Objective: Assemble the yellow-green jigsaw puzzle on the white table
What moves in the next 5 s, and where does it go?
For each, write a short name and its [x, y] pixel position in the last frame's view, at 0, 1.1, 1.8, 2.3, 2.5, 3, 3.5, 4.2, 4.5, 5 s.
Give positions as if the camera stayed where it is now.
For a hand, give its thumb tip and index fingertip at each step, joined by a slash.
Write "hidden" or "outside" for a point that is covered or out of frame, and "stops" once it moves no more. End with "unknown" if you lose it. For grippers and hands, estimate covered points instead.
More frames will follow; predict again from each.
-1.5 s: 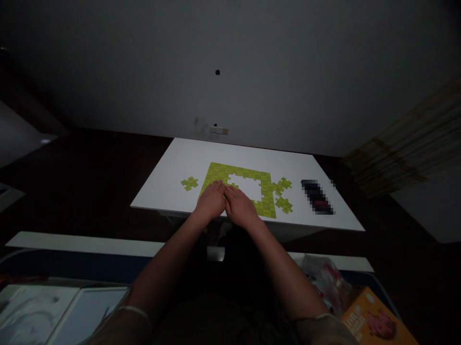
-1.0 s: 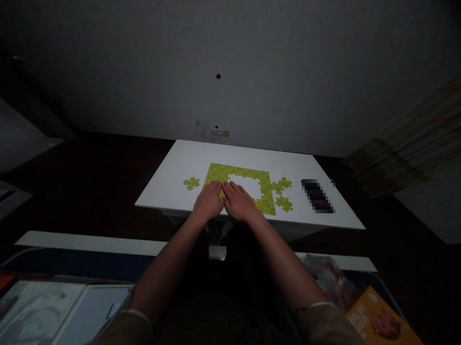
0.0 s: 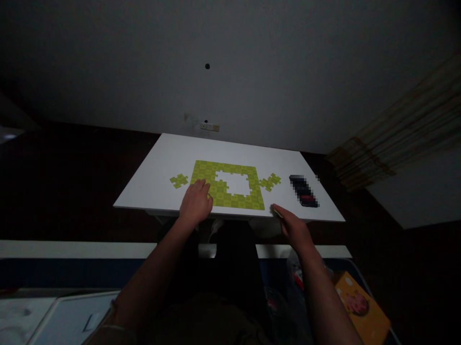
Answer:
yellow-green jigsaw piece: [277, 212] [224, 181] [225, 181] [224, 177] [222, 180] [220, 180] [218, 181] [220, 186] stops
right hand: [279, 217]/[271, 207] [233, 183]/[229, 181] [234, 182]/[230, 180] [228, 179]/[229, 176] [227, 179]/[228, 168] [226, 180]/[226, 171] [221, 182]/[220, 180] [268, 182]/[266, 178] [263, 189]/[264, 183] [260, 177]/[261, 171]

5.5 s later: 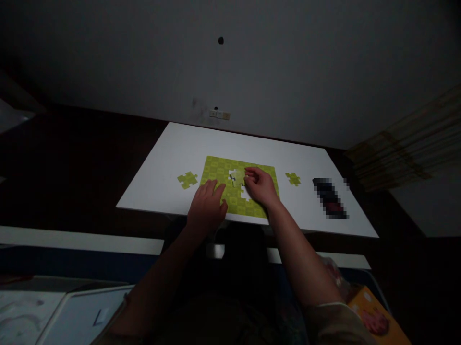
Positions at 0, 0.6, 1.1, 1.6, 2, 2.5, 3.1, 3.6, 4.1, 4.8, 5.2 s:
right hand: [245, 178]/[243, 171] [245, 179]/[244, 173] [244, 179]/[243, 174] [245, 178]/[245, 169] [243, 173]/[243, 169] [243, 174]/[240, 168] [235, 178]/[234, 169] [235, 179]/[232, 172] [235, 178]/[231, 172] [233, 182]/[231, 181] [224, 187]/[224, 171]

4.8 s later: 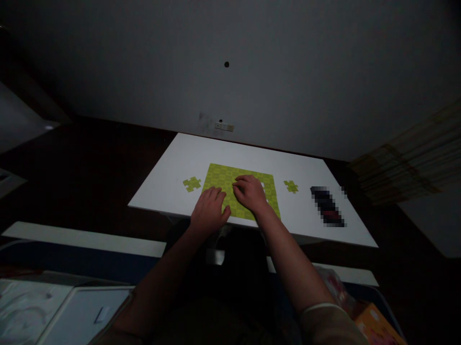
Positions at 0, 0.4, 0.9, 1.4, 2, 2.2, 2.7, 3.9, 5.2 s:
yellow-green jigsaw piece: [291, 186] [291, 186] [289, 184] [289, 189] [261, 187] [258, 186] [253, 183] [257, 185] [260, 182]
right hand: [234, 187]/[232, 187] [225, 192]/[226, 178] [284, 188]/[285, 180] [288, 192]/[290, 180] [265, 186]/[258, 181] [261, 184]/[253, 183] [266, 182]/[264, 176] [262, 191]/[254, 184] [262, 186]/[258, 176]

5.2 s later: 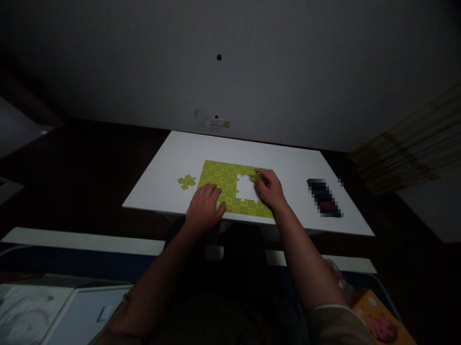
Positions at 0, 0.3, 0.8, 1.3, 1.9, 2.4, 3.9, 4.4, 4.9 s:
yellow-green jigsaw piece: [255, 177] [252, 179] [251, 179] [248, 181] [240, 180] [240, 180] hidden [275, 183] [271, 185]
yellow-green jigsaw piece: [187, 181] [187, 181] [187, 181] [187, 181] [187, 181] [187, 181] [189, 182] [191, 180] [248, 184]
left hand: [221, 202]/[222, 193] [221, 202]/[222, 193] [222, 202]/[222, 193] [221, 202]/[222, 194] [221, 203]/[223, 195] [221, 203]/[223, 195] [193, 185]/[186, 176] [194, 180]/[192, 176] [244, 187]/[240, 176]

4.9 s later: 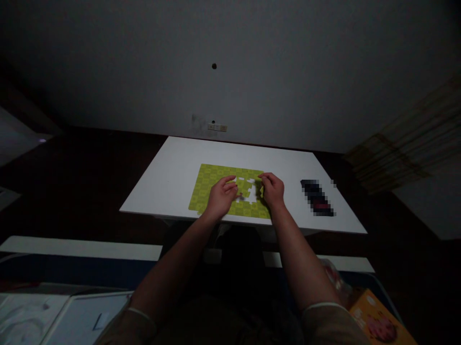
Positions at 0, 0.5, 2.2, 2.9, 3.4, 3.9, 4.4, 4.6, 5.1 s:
yellow-green jigsaw piece: [259, 185] [261, 190] [254, 196] stops
yellow-green jigsaw piece: [243, 186] [244, 187] hidden [247, 188] [242, 192] [239, 193] [239, 194] [241, 191] [257, 192]
left hand: [239, 189]/[235, 178] [243, 194]/[238, 181] [221, 199]/[222, 187] stops
right hand: [263, 177]/[259, 179] [253, 182]/[249, 185] unknown

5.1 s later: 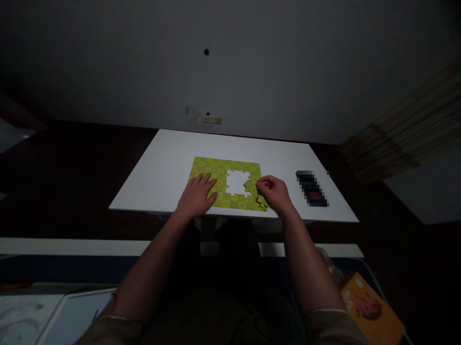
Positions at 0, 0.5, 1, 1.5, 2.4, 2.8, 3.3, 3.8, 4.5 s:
yellow-green jigsaw piece: [251, 185] [250, 186] [251, 183] [264, 182] [238, 175] [232, 176] [232, 176] [232, 176] [239, 179]
right hand: [256, 184]/[257, 183] [256, 185]/[255, 183] [259, 186]/[253, 178] [268, 181]/[269, 173] [241, 169]/[239, 170] [234, 169]/[233, 170] [232, 181]/[230, 176] [235, 180]/[232, 176] [241, 180]/[241, 175]

